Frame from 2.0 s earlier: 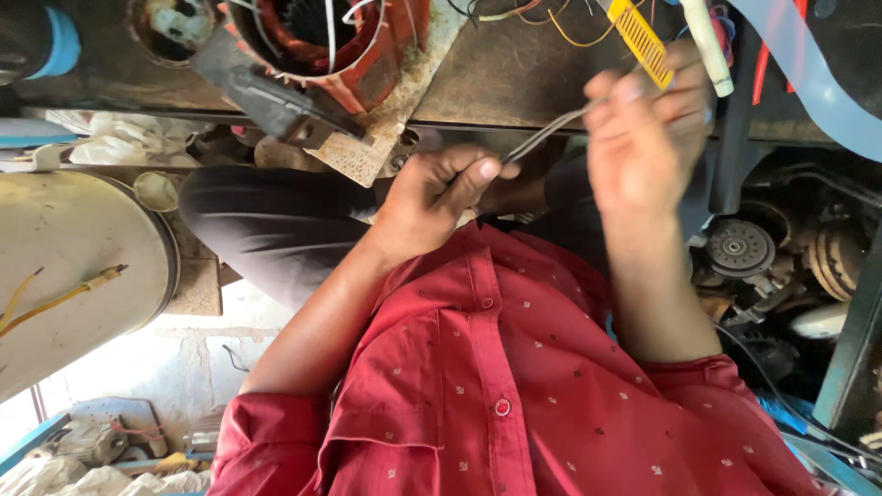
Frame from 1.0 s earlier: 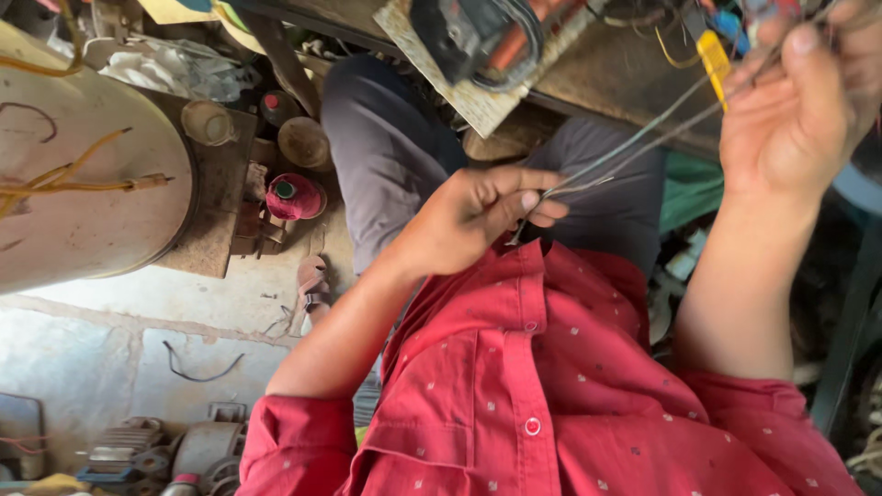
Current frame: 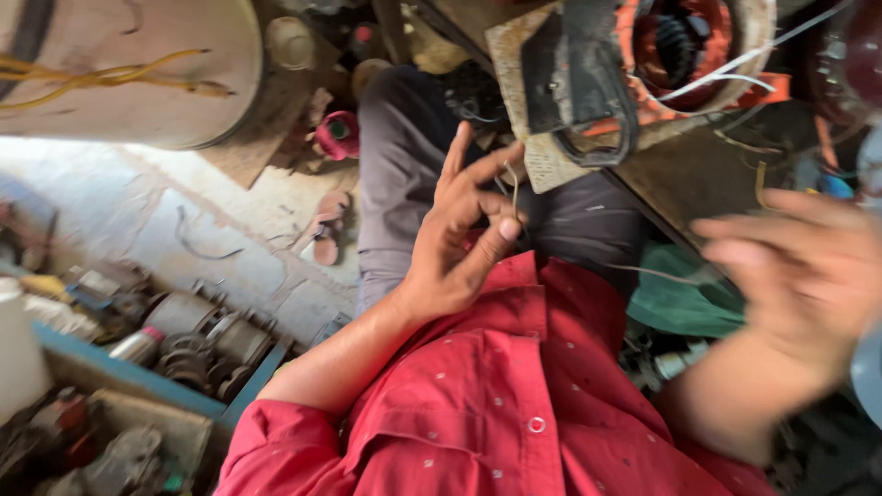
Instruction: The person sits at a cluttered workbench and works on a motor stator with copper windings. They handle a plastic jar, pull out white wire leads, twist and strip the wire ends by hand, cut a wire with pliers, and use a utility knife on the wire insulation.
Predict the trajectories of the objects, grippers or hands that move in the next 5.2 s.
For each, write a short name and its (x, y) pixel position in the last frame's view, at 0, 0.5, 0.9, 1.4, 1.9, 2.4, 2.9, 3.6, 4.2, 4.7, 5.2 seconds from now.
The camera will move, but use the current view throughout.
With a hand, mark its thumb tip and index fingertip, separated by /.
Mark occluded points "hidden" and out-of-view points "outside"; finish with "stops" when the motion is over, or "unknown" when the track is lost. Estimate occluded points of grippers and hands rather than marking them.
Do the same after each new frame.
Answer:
grey lead wire with frayed ends: (515, 200) (472, 266) (495, 269) (540, 186) (639, 192) (763, 232) (542, 226) (555, 233) (550, 78) hidden hidden
thin grey wire: (661, 274) (664, 222) stops
orange motor stator with copper windings: (668, 55) (668, 55) (668, 55) (668, 55) (668, 55) (668, 55) (668, 55) (668, 55) (661, 29) (681, 47) (650, 32)
left hand: (510, 225)/(512, 223) (456, 166)/(473, 170) (510, 163)/(529, 173) (519, 188)/(529, 207) (479, 223)/(463, 221) (421, 209)/(384, 207) (548, 237)/(553, 216) (533, 223)/(521, 224) (533, 89)/(526, 87) (609, 65)/(598, 62) (701, 42)/(688, 15)
right hand: (712, 250)/(749, 201) (823, 191)/(867, 159) (585, 167)/(610, 131) (581, 172)/(589, 166) (815, 174)/(811, 169) (791, 210)/(777, 221) (549, 232)/(569, 220) (569, 239)/(581, 227) (556, 119)/(658, 69) (724, 104)/(794, 119) (841, 96)/(841, 69)

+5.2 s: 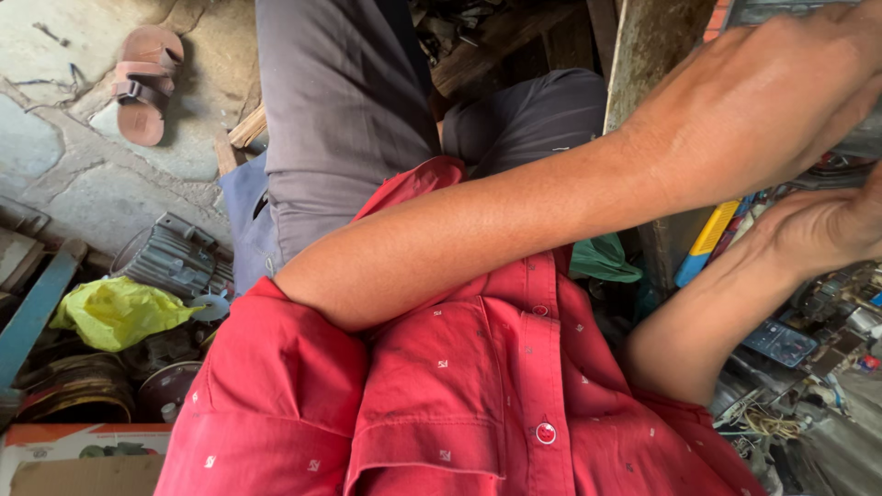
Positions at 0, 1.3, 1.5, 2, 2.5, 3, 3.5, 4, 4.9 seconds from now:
grey lead wire with frayed ends: hidden hidden hidden (754, 224) (787, 193) (843, 140) (737, 229) (817, 149) (824, 157)
orange motor stator with copper windings: (765, 14) (738, 30) (756, 6) (869, 72) stops
pliers with red and white handles: (757, 231) (757, 231) (757, 231) (757, 231) (757, 231) (757, 231) (757, 231) (757, 231) (726, 203)
translucent pale blue plastic strip: (766, 252) (766, 252) (766, 252) (766, 252) (766, 252) (766, 252) (766, 252) (830, 235) (852, 220)
left hand: (862, 74)/(866, 33) (669, 46)/(662, 34) (678, 47)/(668, 24) (729, 224)/(823, 216) (728, 193)/(762, 197) (744, 199)/(771, 197) (731, 214)/(765, 210) (753, 224)/(780, 220) (770, 249)/(808, 240)
right hand: outside (685, 30)/(688, 8) (704, 3)/outside (730, 221)/(756, 227) (751, 268)/(765, 267) (708, 275)/(737, 277) (709, 253)/(721, 256) (720, 232)/(728, 229) (701, 237)/(715, 234)

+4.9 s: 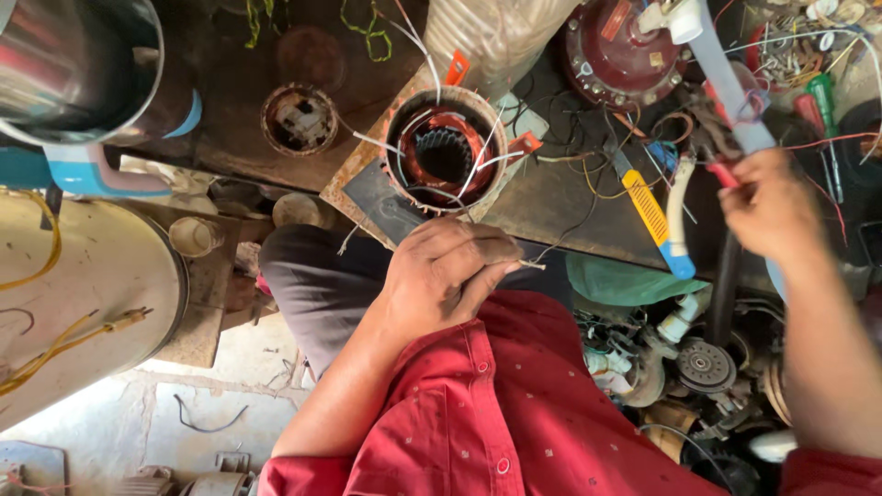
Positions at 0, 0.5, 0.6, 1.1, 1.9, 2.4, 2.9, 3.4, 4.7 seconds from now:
grey lead wire with frayed ends: (462, 209) (455, 202) (423, 197) (458, 200) (477, 196) (477, 191) (485, 195) hidden (500, 185)
pliers with red and white handles: (700, 154) hidden hidden hidden (618, 188) (604, 228) (572, 259) (528, 274) (588, 254)
translucent pale blue plastic strip: (744, 117) (778, 154) stops
left hand: (512, 268)/(509, 253) (505, 255)/(503, 243) (481, 225)/(478, 216) (459, 210)/(455, 204) (554, 253)/(557, 234) (549, 233)/(543, 217) (548, 240)/(545, 227) (520, 248)/(520, 237) (569, 239)/(568, 219)
right hand: (727, 190)/(743, 177) (775, 164)/(781, 154) unknown

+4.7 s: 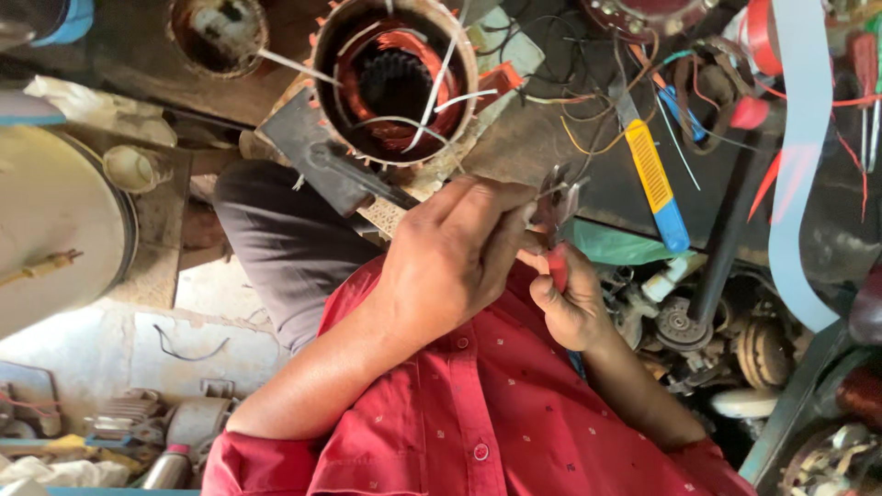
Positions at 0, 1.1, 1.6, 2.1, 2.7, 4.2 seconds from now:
grey lead wire with frayed ends: (441, 141) (431, 109) (428, 114) (429, 105) (428, 116) (433, 129)
pliers with red and white handles: (554, 227) (544, 189) (539, 185) (550, 196) (554, 216) (569, 129)
left hand: (523, 216)/(522, 192) (529, 212)/(493, 185) (494, 216)/(471, 210) (516, 211)/(497, 191) (521, 238)/(489, 192) (491, 219)/(494, 190)
right hand: (540, 285)/(528, 234) (563, 276)/(514, 245) (549, 280)/(511, 242) (536, 277)/(506, 243) (534, 279)/(521, 249) (548, 184)/(572, 144)

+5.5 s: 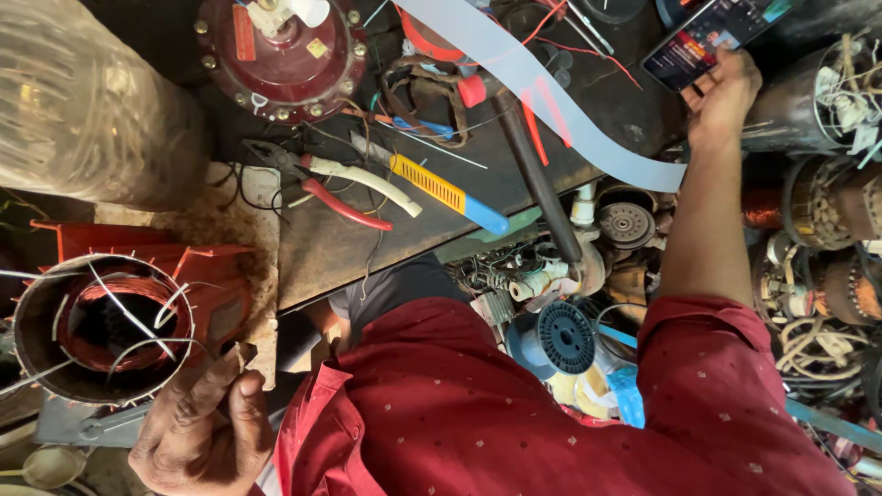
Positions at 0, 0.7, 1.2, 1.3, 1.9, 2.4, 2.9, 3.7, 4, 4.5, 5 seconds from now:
black smartphone: (717, 34) (695, 52) (699, 49) (698, 51) (683, 65) (682, 62) (679, 64) (672, 68) stops
right hand: (726, 45)/(718, 44) (753, 38)/(717, 39) (704, 59)/(709, 50) (704, 59)/(709, 52) (706, 58)/(715, 60) (732, 34)/(745, 30) (729, 14)/(742, 17) (693, 39)/(715, 39) (696, 32)/(727, 19) (687, 41)/(710, 42) (703, 38)/(736, 35)

